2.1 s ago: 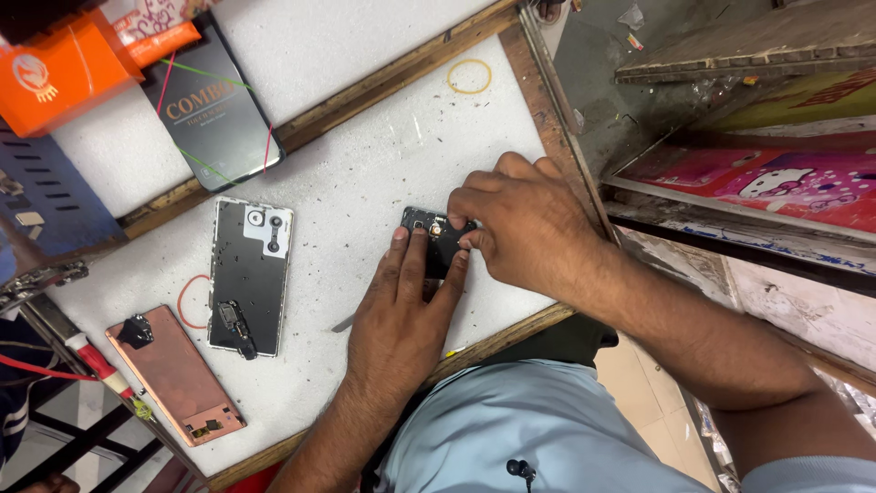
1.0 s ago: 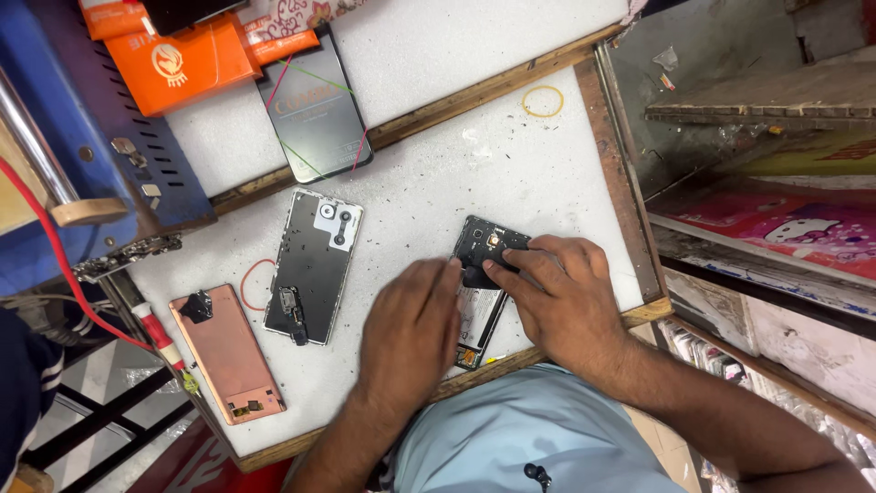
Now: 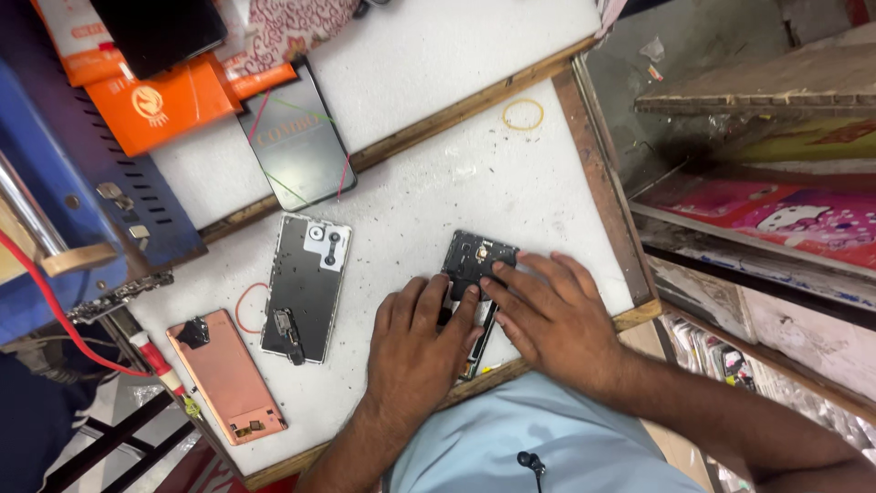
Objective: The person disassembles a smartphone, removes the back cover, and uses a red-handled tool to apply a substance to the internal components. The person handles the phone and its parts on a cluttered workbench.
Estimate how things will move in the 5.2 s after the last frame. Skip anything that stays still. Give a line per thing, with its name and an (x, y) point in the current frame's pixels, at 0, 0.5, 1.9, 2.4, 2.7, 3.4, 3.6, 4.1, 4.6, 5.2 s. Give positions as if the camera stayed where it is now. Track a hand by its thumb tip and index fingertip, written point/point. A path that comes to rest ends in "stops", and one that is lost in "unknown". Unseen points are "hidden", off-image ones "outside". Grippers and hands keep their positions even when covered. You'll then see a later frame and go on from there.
red-handled screwdriver: (162, 370) (162, 370) (162, 370) (162, 370) (162, 370) (163, 358) (172, 354) (243, 367) (257, 354) (374, 274)
left hand: (480, 331)/(474, 289) (469, 328)/(471, 292) (439, 354)/(442, 325) (149, 417)/(126, 400) (118, 448)/(102, 437) (176, 376)/(157, 372) (183, 375)/(165, 367) (267, 355)/(181, 371) (283, 338)/(194, 339) (399, 271)/(335, 236)
right hand: (504, 326)/(486, 285) (525, 306)/(513, 269) (512, 322)/(493, 289) (526, 332)/(506, 267) (544, 300)/(524, 273) (527, 288)/(511, 272) (502, 321)/(488, 294) (491, 331)/(482, 294) (489, 334)/(479, 293) (480, 346)/(469, 298)

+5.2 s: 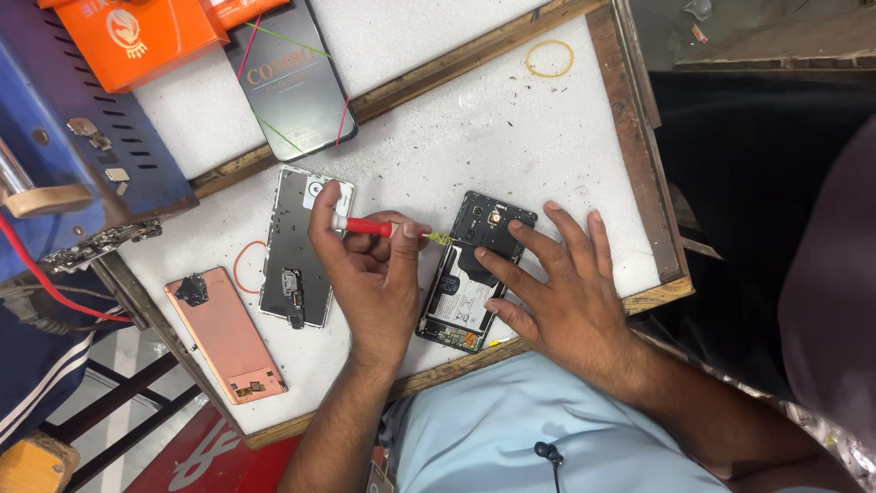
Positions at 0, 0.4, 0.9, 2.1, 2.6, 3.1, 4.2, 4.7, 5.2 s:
red-handled screwdriver: (381, 229) (384, 228) (399, 272) (424, 303) (428, 295) (441, 267) (464, 260) (484, 269) (471, 254)
left hand: (407, 227)/(339, 184) (412, 225)/(345, 186) (435, 276)/(362, 232) (455, 303)/(390, 273) (458, 284)/(408, 280) (464, 260)/(428, 253) (482, 280)/(513, 251) (484, 286)/(530, 267) (476, 280)/(505, 260)
right hand: (489, 312)/(481, 260) (486, 308)/(480, 256) (485, 295)/(486, 266) (486, 303)/(490, 296) (481, 302)/(483, 264) (485, 301)/(483, 263) (537, 289)/(535, 248) (536, 282)/(531, 247) (538, 278)/(529, 244)

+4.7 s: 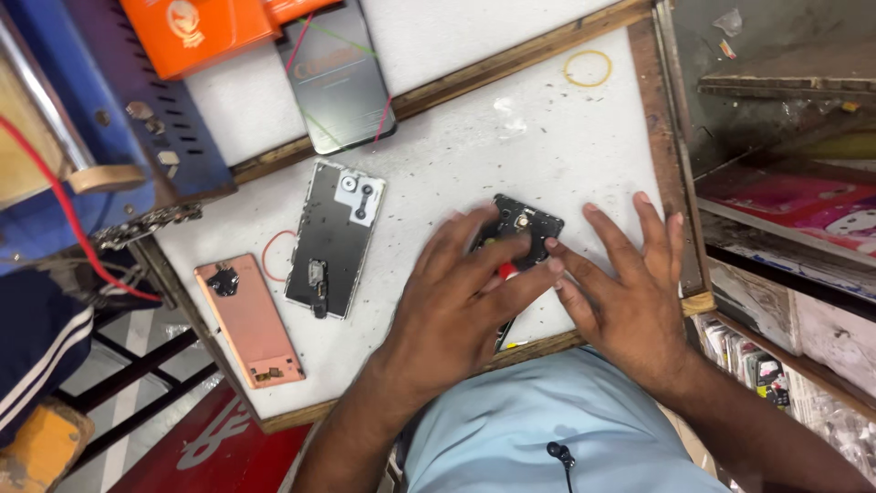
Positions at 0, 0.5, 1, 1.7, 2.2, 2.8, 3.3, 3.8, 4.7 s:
red-handled screwdriver: (505, 270) (493, 254) (335, 290) (276, 296) (263, 299) (472, 256) (490, 265) (528, 292) (522, 278)
left hand: (504, 287)/(554, 269) (498, 280)/(529, 261) (361, 275)/(300, 268) (297, 286)/(231, 281) (282, 287)/(209, 286) (500, 265)/(438, 207) (520, 275)/(463, 220) (554, 296)/(514, 269) (538, 281)/(519, 269)
right hand: (554, 285)/(550, 250) (556, 281)/(549, 247) (556, 275)/(552, 243) (555, 272)/(553, 240) (555, 272)/(553, 240) (564, 295)/(572, 285) (553, 297)/(560, 289) (558, 293)/(565, 291) (548, 288)/(545, 253)

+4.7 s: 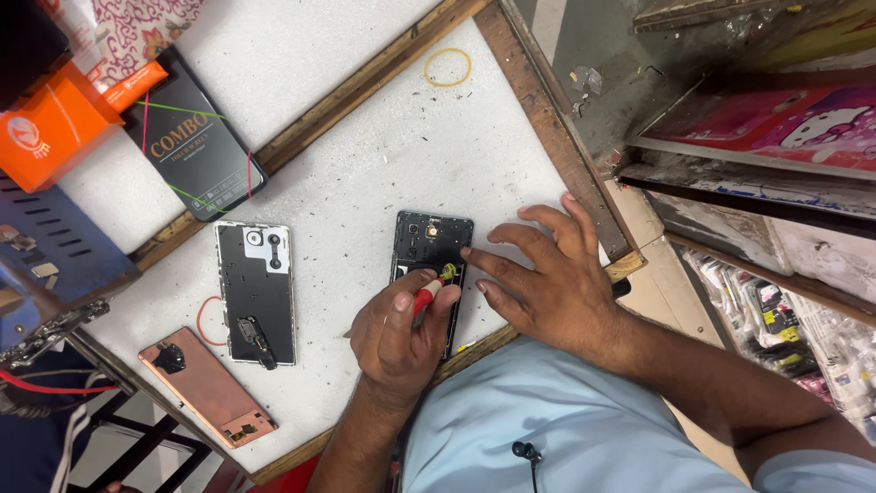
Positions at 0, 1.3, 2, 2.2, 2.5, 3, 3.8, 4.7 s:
red-handled screwdriver: (426, 294) (465, 285) (465, 276) (470, 279) (463, 273) (445, 275) (418, 277) (427, 290)
left hand: (455, 289)/(404, 293) (468, 294)/(496, 280) (472, 298)/(491, 282) (470, 291)/(492, 276) (470, 291)/(492, 278) (462, 284)/(476, 266) (444, 273)/(386, 242) (454, 287)/(397, 266)
right hand: (481, 288)/(470, 255) (514, 258)/(499, 236) (518, 259)/(499, 233) (502, 254)/(487, 222) (501, 251)/(485, 225) (495, 253)/(482, 232) (480, 280)/(479, 265) (485, 285)/(488, 274)

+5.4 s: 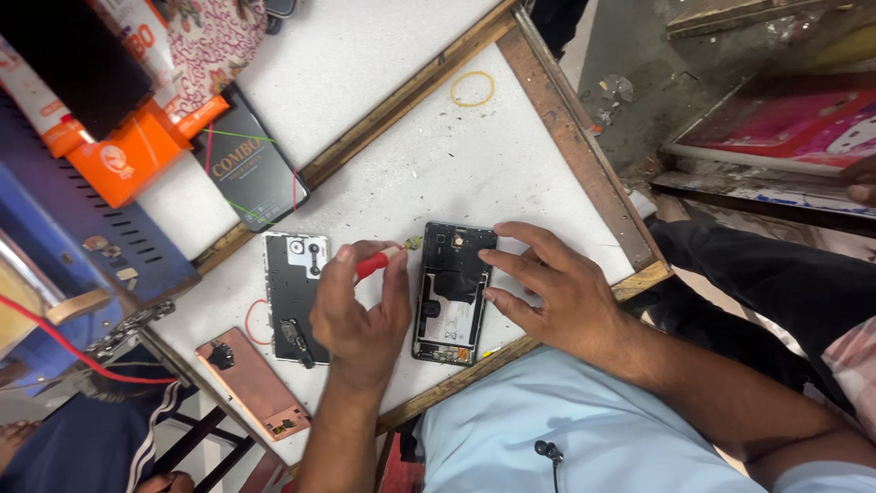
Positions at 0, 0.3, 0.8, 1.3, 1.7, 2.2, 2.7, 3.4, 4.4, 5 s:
red-handled screwdriver: (379, 259) (388, 253) (400, 257) hidden hidden hidden hidden hidden (387, 241) hidden
left hand: (401, 254)/(349, 254) (411, 245)/(365, 242) (416, 266)/(425, 248) (413, 255)/(416, 229) (407, 263)/(416, 243) (406, 271)/(416, 242) (425, 262)/(427, 239) (423, 263)/(426, 245) (413, 231)/(370, 218) (423, 249)/(424, 236)
right hand: (491, 297)/(484, 256) (498, 285)/(489, 254) (500, 276)/(491, 250) (542, 252)/(525, 237) (568, 236)/(548, 209) (518, 296)/(491, 290) (514, 307)/(481, 307) (603, 181)/(594, 153) (612, 184)/(599, 158) (596, 197)/(592, 179)

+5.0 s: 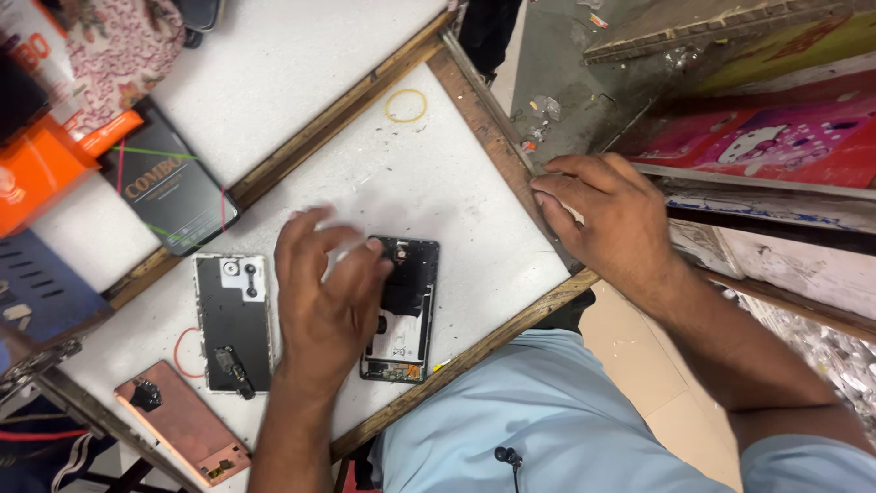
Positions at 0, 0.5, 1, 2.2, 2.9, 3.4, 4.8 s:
red-handled screwdriver: hidden hidden hidden (400, 337) (433, 312) (482, 284) (384, 327)
left hand: (377, 254)/(377, 238) (376, 259)/(374, 243) (384, 267)/(383, 242) (414, 340)/(370, 325) (445, 319)/(409, 305) (494, 292)/(467, 274) (423, 335)/(428, 316)
right hand: (542, 196)/(537, 180) (571, 215)/(564, 196) (557, 208)/(544, 192) (508, 271)/(503, 270) (559, 242)/(556, 225) (558, 258)/(549, 242) (487, 318)/(486, 308)

